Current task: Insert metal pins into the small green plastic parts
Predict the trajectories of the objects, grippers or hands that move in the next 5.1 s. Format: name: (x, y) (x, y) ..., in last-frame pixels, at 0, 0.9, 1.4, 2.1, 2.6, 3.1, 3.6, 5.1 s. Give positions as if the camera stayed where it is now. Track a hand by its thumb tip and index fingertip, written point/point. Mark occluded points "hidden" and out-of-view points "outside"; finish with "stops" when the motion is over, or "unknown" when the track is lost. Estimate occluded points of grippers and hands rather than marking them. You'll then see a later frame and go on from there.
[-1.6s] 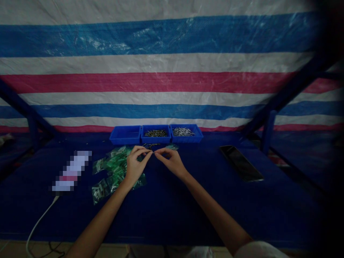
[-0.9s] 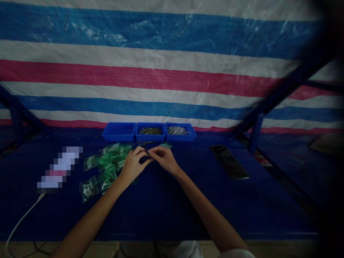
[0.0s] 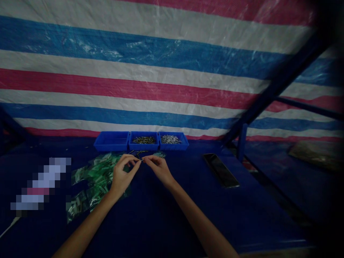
small metal pin: (142, 160) (143, 161) (143, 163) (150, 156) (150, 158) (147, 137) hidden hidden
right hand: (145, 159)/(142, 159) (145, 161)/(143, 158) (142, 165)/(142, 167) (153, 156)/(150, 156) (153, 157)/(150, 158) (150, 140)/(147, 138) (141, 159)/(142, 158) (143, 155)/(142, 155)

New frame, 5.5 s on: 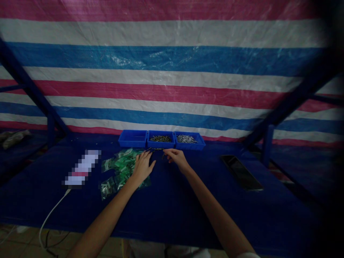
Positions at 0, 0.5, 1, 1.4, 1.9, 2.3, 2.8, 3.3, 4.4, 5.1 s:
small metal pin: hidden hidden (157, 159) (158, 154) (157, 154) (157, 153) (165, 149) (159, 156) hidden hidden
small metal pin: hidden hidden hidden hidden hidden hidden hidden (148, 148) (156, 151) (157, 157)
left hand: (155, 160)/(154, 152) (150, 158)/(151, 155) (155, 160)/(156, 160) (156, 155)/(157, 154) (156, 153)/(156, 153) (155, 153)/(155, 152) (155, 155)/(153, 149) (148, 150)/(147, 147) (156, 154)/(157, 153) (156, 154)/(156, 154)
right hand: (165, 150)/(163, 151) (163, 153)/(161, 150) (159, 159)/(158, 158) (161, 154)/(160, 155) (158, 156)/(157, 157) (160, 155)/(158, 154) (166, 148)/(164, 150) (161, 157)/(159, 155) (160, 155)/(157, 149) (157, 158)/(157, 160)

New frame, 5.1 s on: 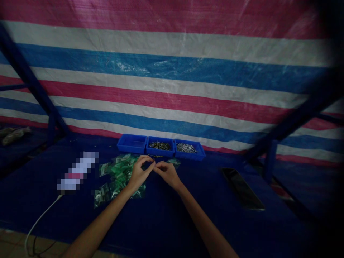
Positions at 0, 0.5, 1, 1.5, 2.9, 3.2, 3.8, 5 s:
small metal pin: (155, 165) (160, 157) (157, 159) (158, 160) hidden hidden hidden hidden
small metal pin: hidden hidden hidden (147, 172) (154, 161) (154, 160) (153, 162) (166, 149)
left hand: (153, 162)/(154, 162) (150, 165)/(152, 161) (140, 162)/(144, 158) (145, 169)/(145, 163) (153, 161)/(154, 160) (153, 162)/(154, 161) (153, 160)/(152, 161) (154, 170)/(156, 164)
right hand: (155, 167)/(154, 168) (162, 158)/(160, 157) (160, 162)/(157, 160) (161, 162)/(158, 161) (156, 162)/(154, 163) (156, 162)/(154, 160) (154, 164)/(152, 164) (167, 156)/(166, 149)

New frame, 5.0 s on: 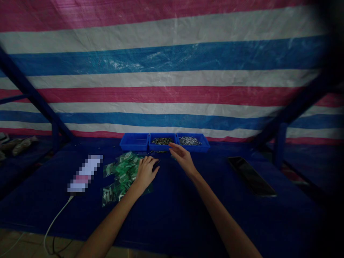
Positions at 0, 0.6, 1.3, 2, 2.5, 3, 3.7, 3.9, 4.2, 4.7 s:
small metal pin: hidden (160, 163) (159, 161) (163, 153) (174, 148) hidden hidden hidden hidden hidden
left hand: (159, 166)/(160, 161) (158, 163)/(158, 164) (158, 159)/(158, 159) (159, 161)/(160, 156) (156, 161)/(158, 157) (156, 162)/(155, 157) (156, 162)/(158, 161) (156, 164)/(160, 164) (156, 162)/(159, 162) (158, 162)/(160, 160)
right hand: (170, 151)/(169, 144) (164, 162)/(162, 162) (159, 163)/(158, 164) (165, 154)/(163, 154) (177, 148)/(173, 146) (166, 160)/(162, 156) (165, 160)/(161, 159) (163, 163)/(159, 160) (161, 165)/(159, 163) (164, 157)/(161, 155)

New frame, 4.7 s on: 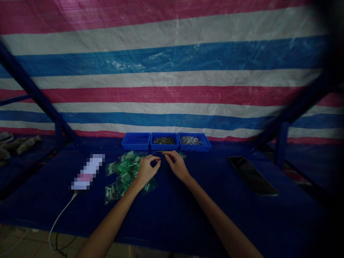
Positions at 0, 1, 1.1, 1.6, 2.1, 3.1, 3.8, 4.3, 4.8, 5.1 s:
small metal pin: (161, 159) (162, 156) (161, 156) (160, 156) (170, 142) hidden hidden hidden hidden hidden
left hand: (159, 161)/(162, 159) (161, 159)/(161, 159) (160, 157)/(160, 158) (158, 156)/(158, 158) (156, 157)/(155, 151) (158, 160)/(160, 156) (162, 162)/(164, 160) (162, 161)/(163, 160) (161, 159)/(160, 159) (160, 158)/(160, 158)
right hand: (166, 156)/(162, 155) (163, 157)/(162, 155) (163, 157)/(162, 156) (161, 159)/(160, 160) (172, 148)/(170, 142) (168, 159)/(164, 158) (164, 160)/(164, 159) (167, 157)/(164, 159) (160, 164)/(158, 166) (164, 159)/(162, 160)

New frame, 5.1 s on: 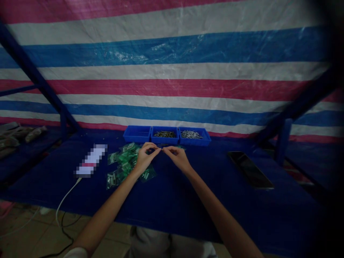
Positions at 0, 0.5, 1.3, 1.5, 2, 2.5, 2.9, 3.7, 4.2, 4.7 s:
small metal pin: (162, 148) (161, 148) (165, 147) (170, 142) hidden hidden hidden hidden hidden hidden
small metal pin: hidden hidden hidden hidden hidden (164, 154) (152, 145) (152, 145) (161, 150) (165, 152)
left hand: (160, 149)/(160, 149) (159, 149)/(159, 149) (165, 156)/(164, 151) (161, 153)/(161, 148) (169, 164)/(168, 167) (163, 155)/(163, 160) (152, 145)/(154, 154) (151, 144)/(154, 146) (160, 149)/(159, 143) (165, 153)/(165, 152)
right hand: (164, 149)/(162, 151) (162, 151)/(160, 151) (166, 148)/(165, 148) (171, 140)/(170, 141) (167, 149)/(163, 147) (163, 148)/(161, 145) (158, 148)/(159, 144) (157, 154)/(154, 147) (161, 152)/(160, 152) (165, 153)/(167, 150)

